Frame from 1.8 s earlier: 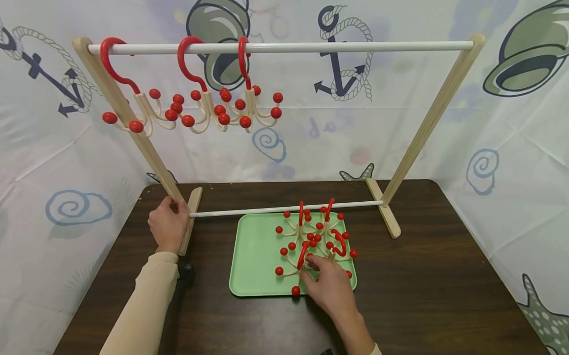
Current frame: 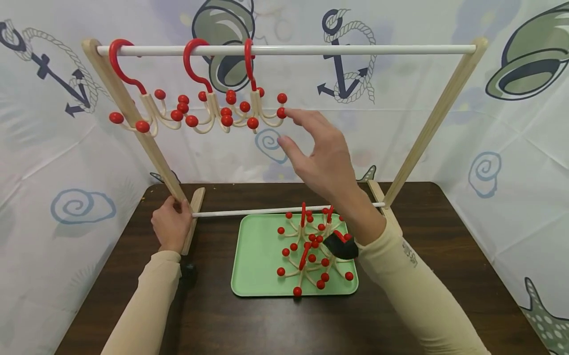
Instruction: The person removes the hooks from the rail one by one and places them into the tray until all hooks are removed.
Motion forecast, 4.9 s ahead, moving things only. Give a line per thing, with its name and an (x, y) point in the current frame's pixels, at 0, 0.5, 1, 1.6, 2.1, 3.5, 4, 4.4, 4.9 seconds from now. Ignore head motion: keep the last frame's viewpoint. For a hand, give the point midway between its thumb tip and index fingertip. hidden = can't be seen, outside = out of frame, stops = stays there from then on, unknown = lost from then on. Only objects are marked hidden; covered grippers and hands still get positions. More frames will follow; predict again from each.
cream multi-prong hanger with red hook and ball tips: (255, 100) (255, 100) (254, 99) (254, 98) (261, 98) (292, 152) (273, 205) (268, 217) (266, 220)
right hand: (274, 127) (261, 105) (252, 103) (248, 104) (255, 104) (284, 158) (267, 209) (261, 223) (263, 225)

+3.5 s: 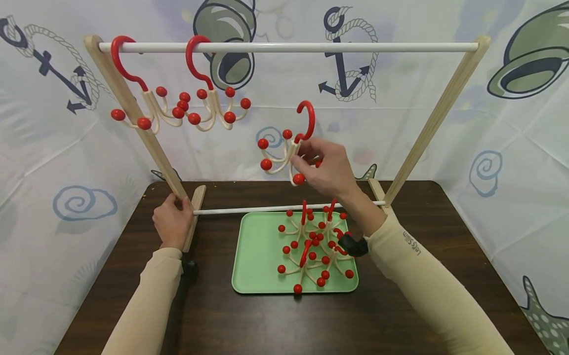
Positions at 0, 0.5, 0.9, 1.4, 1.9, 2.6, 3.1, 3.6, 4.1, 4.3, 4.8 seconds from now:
cream multi-prong hanger with red hook and ball tips: (293, 150) (274, 203) (269, 215) (266, 219) (267, 221) (265, 225) (265, 228) (270, 224) stops
right hand: (285, 156) (268, 207) (262, 221) (264, 223) (270, 223) (266, 226) (262, 230) (270, 224) stops

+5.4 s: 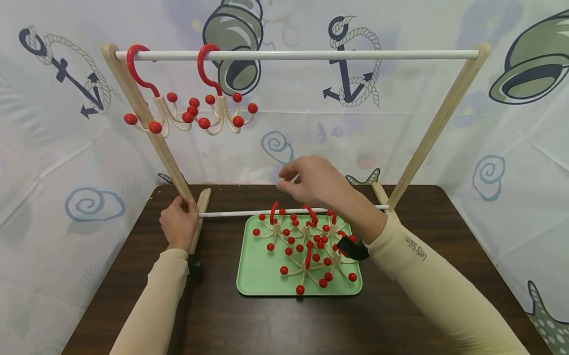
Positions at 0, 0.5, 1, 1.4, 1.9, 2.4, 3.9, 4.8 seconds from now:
cream multi-prong hanger with red hook and ball tips: (220, 103) (220, 103) (220, 103) (224, 103) (240, 99) (262, 85) (255, 244) (258, 247)
right hand: (270, 183) (233, 110) (219, 104) (217, 108) (233, 102) (253, 88) (245, 244) (250, 241)

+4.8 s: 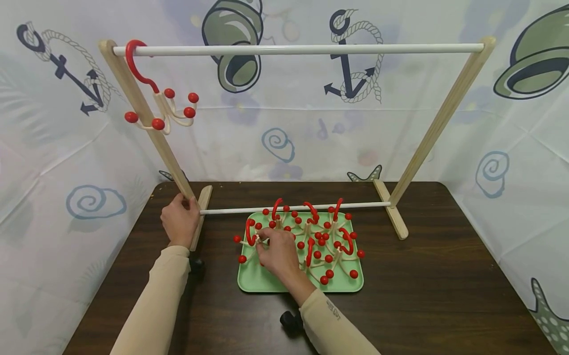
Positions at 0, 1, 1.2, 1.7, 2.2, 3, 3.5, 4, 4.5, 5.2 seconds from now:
right hand: (250, 239) (257, 234) (256, 234) (259, 233) (259, 222) (230, 167) (169, 120) (158, 106) (156, 110) (150, 102)

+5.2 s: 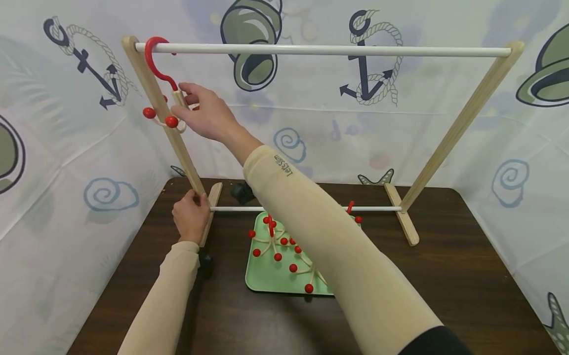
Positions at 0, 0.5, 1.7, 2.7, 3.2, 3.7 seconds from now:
cream multi-prong hanger with red hook and ball tips: (179, 99) (196, 90) (259, 208) (276, 272) (277, 268) (276, 266)
right hand: (169, 98) (185, 86) (252, 205) (264, 270) (267, 265) (267, 260)

